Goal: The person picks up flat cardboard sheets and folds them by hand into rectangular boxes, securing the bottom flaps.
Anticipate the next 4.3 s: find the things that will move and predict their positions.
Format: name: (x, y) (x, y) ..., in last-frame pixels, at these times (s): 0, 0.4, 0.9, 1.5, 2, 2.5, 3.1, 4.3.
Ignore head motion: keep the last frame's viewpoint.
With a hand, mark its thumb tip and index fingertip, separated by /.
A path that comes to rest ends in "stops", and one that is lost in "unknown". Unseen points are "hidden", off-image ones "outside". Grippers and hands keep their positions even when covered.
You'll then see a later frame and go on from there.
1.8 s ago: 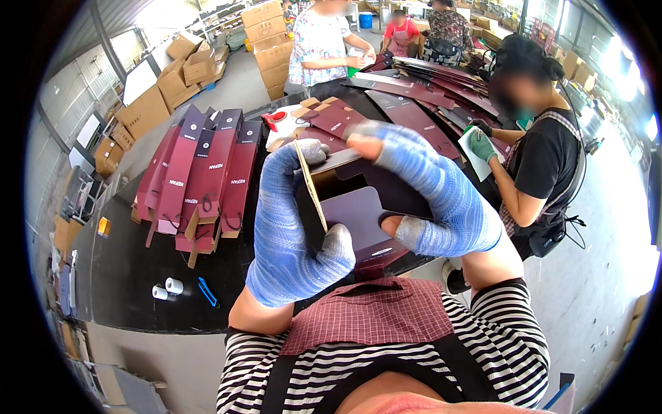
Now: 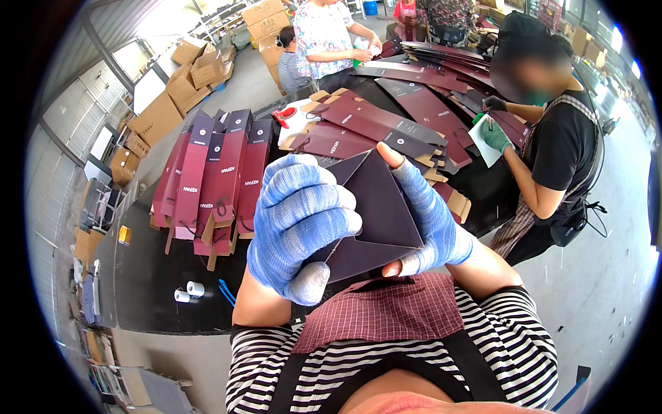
maroon and navy cardboard box: (364, 217) (363, 217) (369, 216) (367, 220) (367, 211) (367, 211) (362, 194) (409, 213)
left hand: (339, 273)/(353, 218) (339, 269)/(350, 222) (339, 264)/(357, 218) (329, 290)/(353, 221) (340, 291)/(347, 196) (365, 284)/(348, 208) (382, 249)/(295, 156) (407, 284)/(397, 213)
right hand: (386, 284)/(378, 149) (385, 277)/(368, 191) (395, 275)/(384, 193) (400, 279)/(371, 160) (410, 276)/(385, 135) (392, 270)/(382, 149) (383, 256)/(385, 138) (441, 171)/(410, 135)

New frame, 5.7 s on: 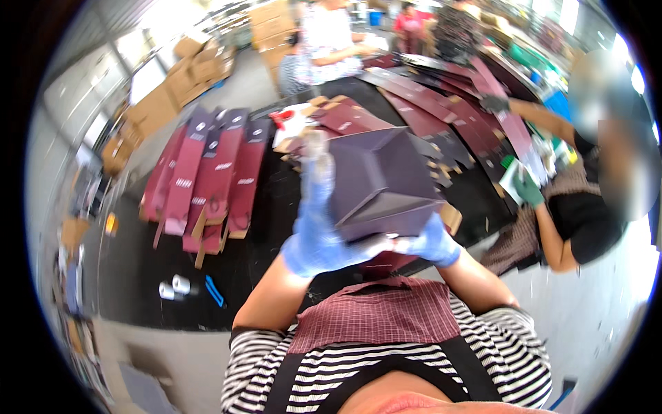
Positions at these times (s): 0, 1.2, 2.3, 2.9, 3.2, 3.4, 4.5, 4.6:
maroon and navy cardboard box: (381, 186) (183, 149) (214, 154) stops
maroon and navy cardboard box: (357, 118) (357, 118) (357, 118) (376, 122) (376, 116) (377, 107) (419, 201) (435, 209)
left hand: (385, 239)/(345, 155) (199, 169)/(179, 147) (317, 268)/(304, 252) (318, 273)/(305, 257) (318, 272)/(305, 257) (319, 272)/(305, 256) (370, 221)/(385, 204) (370, 213)/(382, 197)
right hand: (388, 252)/(386, 186) (442, 233)/(437, 227) (422, 186)/(428, 179) (410, 177)/(423, 159) (415, 167)/(420, 164) (425, 141)/(429, 144) (463, 208)/(456, 211) (497, 200)/(471, 202)

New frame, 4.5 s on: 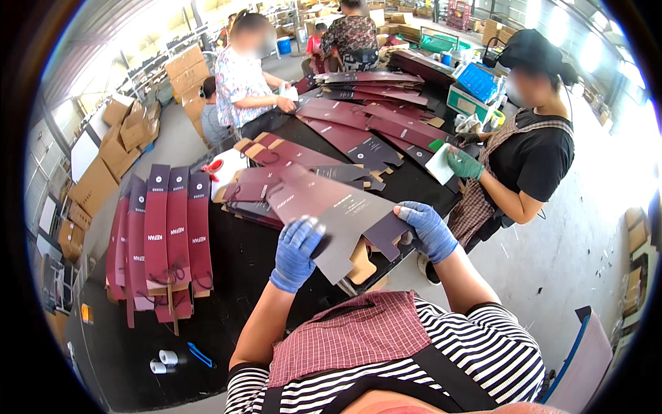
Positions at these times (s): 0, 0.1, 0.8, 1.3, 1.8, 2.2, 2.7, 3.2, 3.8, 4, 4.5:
maroon and navy cardboard box: (336, 212) (345, 212) (260, 211) (265, 224) (298, 186) (310, 206) (327, 226) (299, 214) (250, 243) (246, 249) (254, 243)
left hand: (314, 246)/(322, 226) (310, 239)/(316, 220) (223, 261)/(207, 226) (268, 288)/(201, 230) (340, 269)/(217, 203) (270, 300)/(227, 157) (265, 263)/(197, 145) (265, 290)/(199, 185) (289, 309)/(181, 216) (296, 330)/(184, 235) (292, 293)/(191, 212)
right hand: (397, 204)/(392, 209) (426, 184)/(401, 196) (307, 199)/(310, 165) (322, 259)/(275, 200) (336, 228)/(284, 180) (329, 240)/(261, 201) (350, 353)/(310, 199) (325, 282)/(312, 145) (318, 303)/(306, 168) (320, 314)/(308, 175) (316, 295)/(309, 178)

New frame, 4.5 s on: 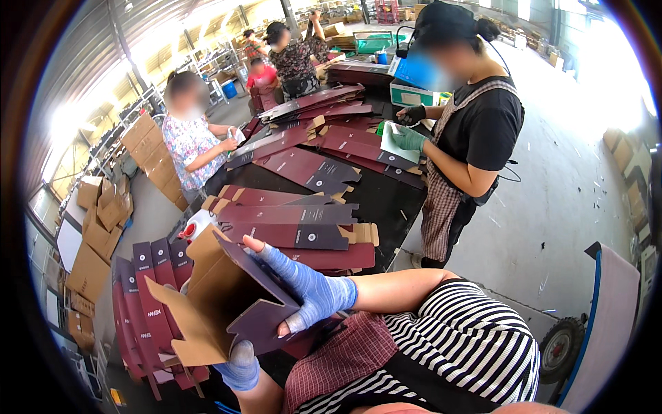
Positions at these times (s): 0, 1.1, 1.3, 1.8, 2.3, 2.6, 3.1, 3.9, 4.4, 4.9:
maroon and navy cardboard box: (233, 302) (233, 292) (238, 286) (237, 285) (237, 288) (243, 287) (246, 286) (251, 291) (247, 288) (248, 300)
left hand: (248, 349)/(163, 294) (263, 337)/(177, 281) (271, 335)/(187, 284) (273, 328)/(201, 283) (281, 333)/(209, 286) (280, 334)/(211, 290) (276, 335)/(225, 297) unknown
right hand: (286, 341)/(251, 238) (251, 251)/(227, 204) (245, 246)/(226, 222) (241, 235)/(232, 221) (257, 284)/(223, 243) (259, 262)/(232, 230) (257, 264)/(230, 235) (269, 259)/(254, 193) (290, 273)/(271, 261) (257, 304)/(250, 280)

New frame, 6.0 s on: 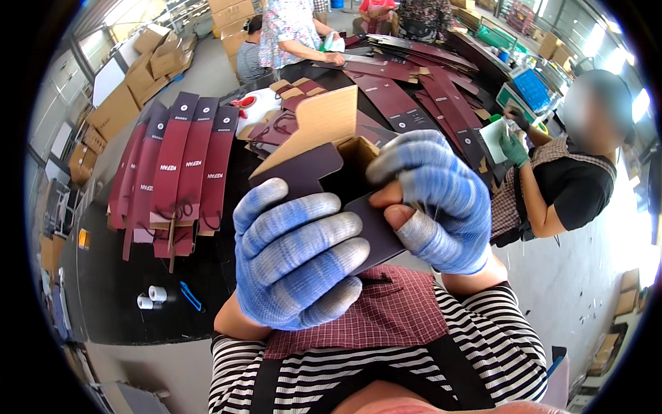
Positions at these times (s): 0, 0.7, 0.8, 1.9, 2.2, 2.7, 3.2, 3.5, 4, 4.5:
maroon and navy cardboard box: (336, 181) (322, 201) (321, 203) (339, 202) (335, 205) (331, 219) (309, 214) (292, 196) (321, 188) (323, 175)
left hand: (359, 280)/(359, 247) (346, 277)/(337, 236) (347, 283)/(332, 233) (349, 282)/(344, 215) (353, 281)/(350, 209) (351, 292)/(344, 218) (332, 254)/(323, 200) (316, 255)/(306, 208) (326, 266)/(321, 214) (334, 251)/(345, 218)
right hand: (390, 217)/(383, 192) (376, 225)/(351, 181) (377, 225)/(351, 182) (390, 237)/(352, 131) (390, 230)/(336, 163) (381, 234)/(315, 198) (373, 247)/(312, 212) (372, 227)/(307, 190) (370, 205)/(306, 172) (371, 199)/(307, 163)

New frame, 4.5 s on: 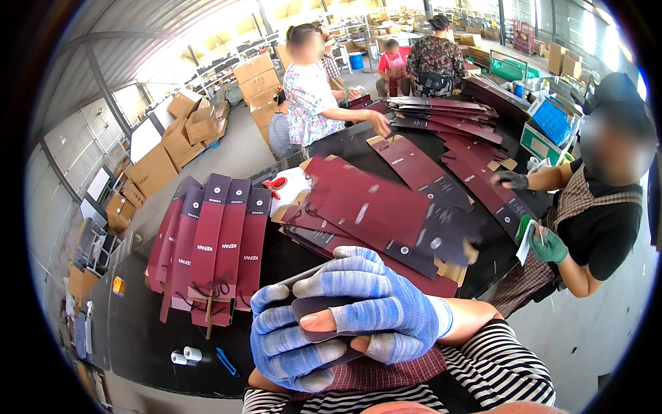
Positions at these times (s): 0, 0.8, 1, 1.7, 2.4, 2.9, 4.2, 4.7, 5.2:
maroon and navy cardboard box: (326, 316) (323, 318) (325, 317) (325, 326) (330, 333) (339, 345) (351, 333) (357, 323) (344, 321)
left hand: (339, 367)/(351, 340) (338, 373)/(347, 343) (340, 373)/(349, 342) (341, 376)/(354, 345) (343, 386)/(357, 360) (357, 387)/(361, 356) (370, 400)/(353, 358) (383, 402)/(370, 362) (367, 399)/(356, 362)
right hand: (361, 343)/(305, 323) (359, 350)/(306, 329) (359, 348)/(308, 325) (361, 355)/(308, 333) (366, 366)/(313, 342) (367, 349)/(328, 297) (362, 314)/(357, 286) (384, 304)/(363, 295) (360, 303)/(349, 292)

